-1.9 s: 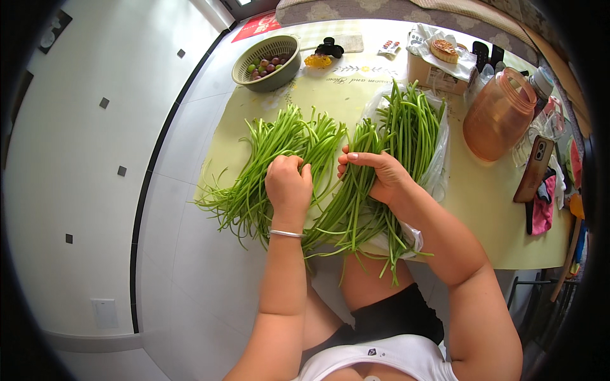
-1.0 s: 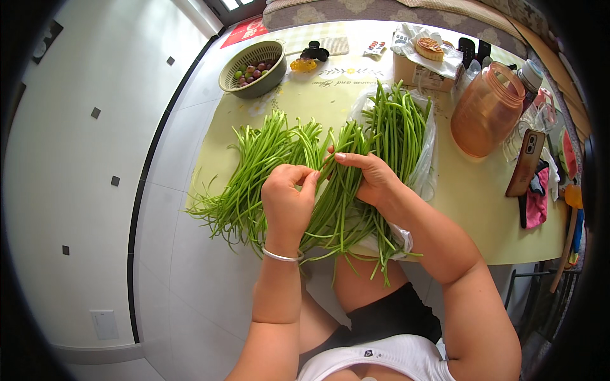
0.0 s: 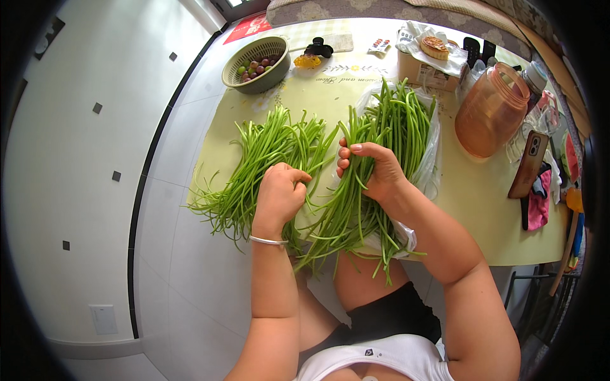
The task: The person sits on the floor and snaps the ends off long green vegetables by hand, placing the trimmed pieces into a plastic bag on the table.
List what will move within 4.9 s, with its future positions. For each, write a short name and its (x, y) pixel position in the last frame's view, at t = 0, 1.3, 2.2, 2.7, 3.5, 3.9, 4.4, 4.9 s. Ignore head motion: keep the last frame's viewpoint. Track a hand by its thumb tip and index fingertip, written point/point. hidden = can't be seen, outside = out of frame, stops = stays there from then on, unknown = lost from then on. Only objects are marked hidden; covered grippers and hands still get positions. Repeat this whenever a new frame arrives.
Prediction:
left hand: (297, 185)/(306, 178) (303, 165)/(297, 162) (330, 172)/(325, 168) (307, 168)/(300, 167) (307, 170)/(303, 169) (330, 184)/(328, 179) (315, 176)/(305, 172) (306, 173)/(302, 172)
right hand: (355, 147)/(342, 143) (348, 147)/(341, 144) (342, 153)/(333, 152) (340, 155)/(337, 153) (342, 156)/(334, 151) (344, 151)/(330, 151) (341, 156)/(333, 150) (342, 156)/(334, 150)

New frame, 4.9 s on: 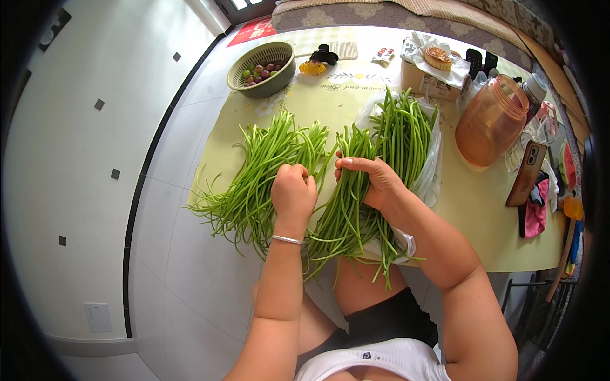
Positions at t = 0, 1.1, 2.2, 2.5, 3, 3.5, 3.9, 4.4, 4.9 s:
left hand: (308, 178)/(304, 177) (323, 180)/(321, 175) (321, 185)/(311, 186) (323, 190)/(313, 189) (314, 183)/(306, 182) (330, 188)/(324, 184) (323, 178)/(315, 173) (318, 191)/(315, 184) (317, 182)/(311, 180)

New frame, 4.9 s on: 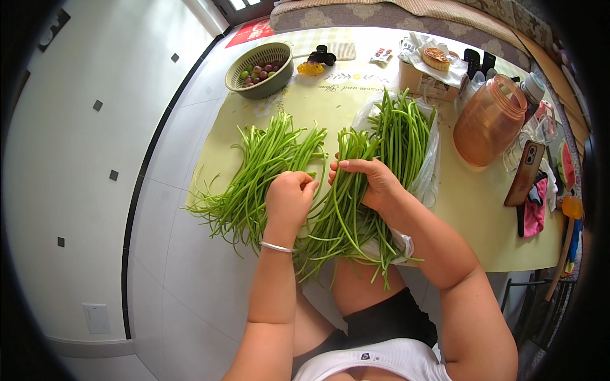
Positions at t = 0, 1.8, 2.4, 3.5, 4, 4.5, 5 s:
right hand: (343, 163)/(334, 163) (349, 155)/(335, 148) (347, 160)/(338, 150) (350, 155)/(329, 152) (349, 156)/(327, 156) (343, 164)/(329, 161) (352, 158)/(331, 153)

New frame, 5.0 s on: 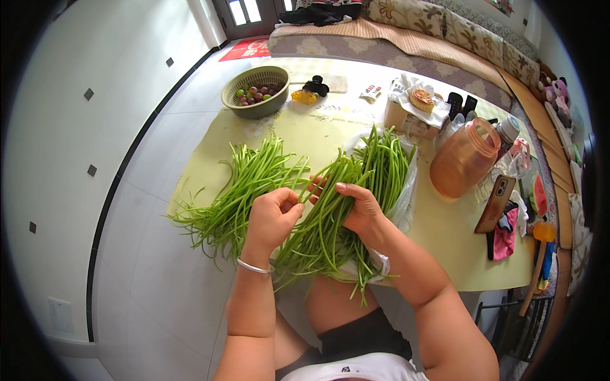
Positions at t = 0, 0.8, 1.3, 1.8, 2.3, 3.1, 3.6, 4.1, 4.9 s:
single green stalk: hidden hidden hidden hidden hidden hidden hidden (301, 184) (284, 213)
left hand: (300, 205)/(298, 204) (312, 202)/(309, 200) (314, 198)/(311, 193) (286, 197)/(278, 195) (295, 205)/(285, 203) (287, 195)/(280, 194) (295, 201)/(283, 194) (296, 198)/(292, 189) (276, 208)/(276, 206)

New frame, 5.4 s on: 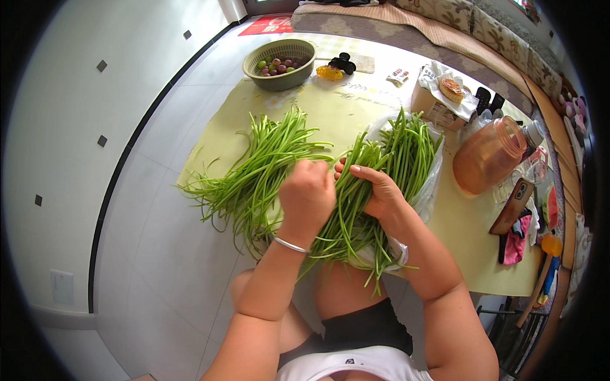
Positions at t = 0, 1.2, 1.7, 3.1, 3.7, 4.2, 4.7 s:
left hand: (324, 174)/(323, 170) (275, 158)/(275, 150) (334, 199)/(333, 192) (289, 176)/(286, 176) (340, 178)/(342, 170) (305, 165)/(298, 155) (315, 178)/(318, 170)

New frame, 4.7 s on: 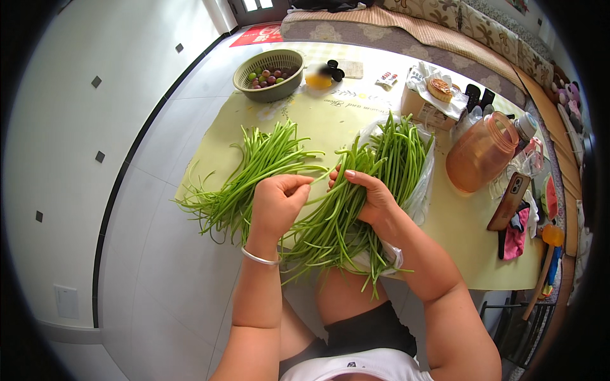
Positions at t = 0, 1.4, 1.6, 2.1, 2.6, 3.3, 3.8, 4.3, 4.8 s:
left hand: (307, 187)/(310, 179) (290, 179)/(284, 174) (322, 194)/(318, 187) (282, 185)/(280, 183) (264, 184)/(259, 184) (310, 210)/(306, 206) (287, 199)/(278, 201) (268, 194)/(261, 191) (280, 184)/(279, 170)

